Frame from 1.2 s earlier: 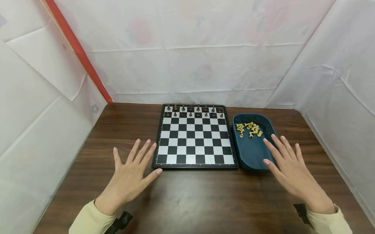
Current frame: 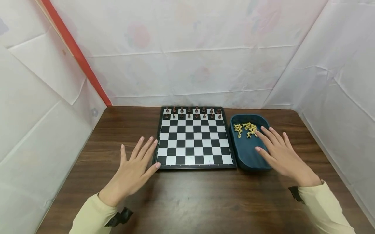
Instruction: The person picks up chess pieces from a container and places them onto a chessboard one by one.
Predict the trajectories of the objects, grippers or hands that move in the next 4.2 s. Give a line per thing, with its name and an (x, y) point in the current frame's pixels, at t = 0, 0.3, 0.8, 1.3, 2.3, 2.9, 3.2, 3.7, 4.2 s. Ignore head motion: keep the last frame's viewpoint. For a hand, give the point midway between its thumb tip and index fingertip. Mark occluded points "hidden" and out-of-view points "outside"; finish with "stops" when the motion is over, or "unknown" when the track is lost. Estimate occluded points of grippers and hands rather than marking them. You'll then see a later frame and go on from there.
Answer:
right hand: (252, 140) (249, 137) (244, 132) (239, 132) (237, 137) stops

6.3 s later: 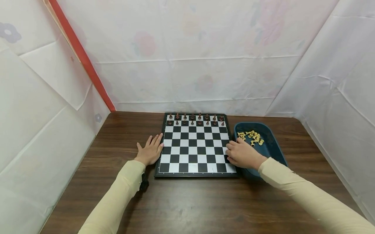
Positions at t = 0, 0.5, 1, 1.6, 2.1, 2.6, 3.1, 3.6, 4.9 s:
right hand: (224, 158) (223, 159) (225, 154) (239, 140) (247, 135) (247, 135) (246, 136) (246, 135) (250, 137)

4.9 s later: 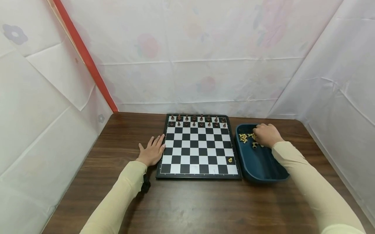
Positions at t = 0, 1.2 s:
right hand: (252, 138) (239, 142)

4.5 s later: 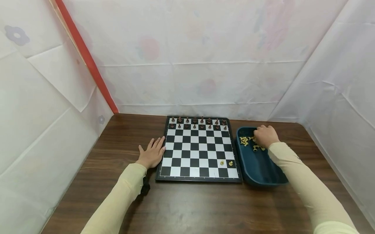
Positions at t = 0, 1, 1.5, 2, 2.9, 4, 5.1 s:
gold chess bishop: hidden hidden hidden hidden (247, 148) (214, 171) (215, 172)
right hand: (253, 140) (253, 141) (252, 141) (255, 143) (243, 147) (210, 169) (216, 166)

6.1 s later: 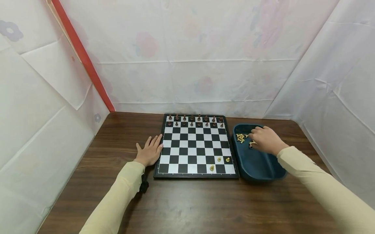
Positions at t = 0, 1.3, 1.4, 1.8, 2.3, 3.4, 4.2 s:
gold chess rook: (251, 145) (251, 145) (251, 145) (251, 145) (250, 145) (250, 144) (240, 150)
right hand: (246, 143) (245, 143) (245, 143) (245, 144) (247, 145) (247, 144) (238, 148)

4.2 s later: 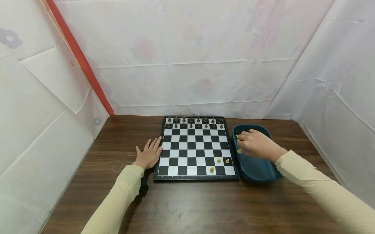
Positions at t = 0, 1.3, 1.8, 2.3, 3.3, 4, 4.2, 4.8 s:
gold chess rook: (240, 151) (230, 170) stops
right hand: (238, 149) (223, 170) (226, 166) (239, 148) (238, 143) stops

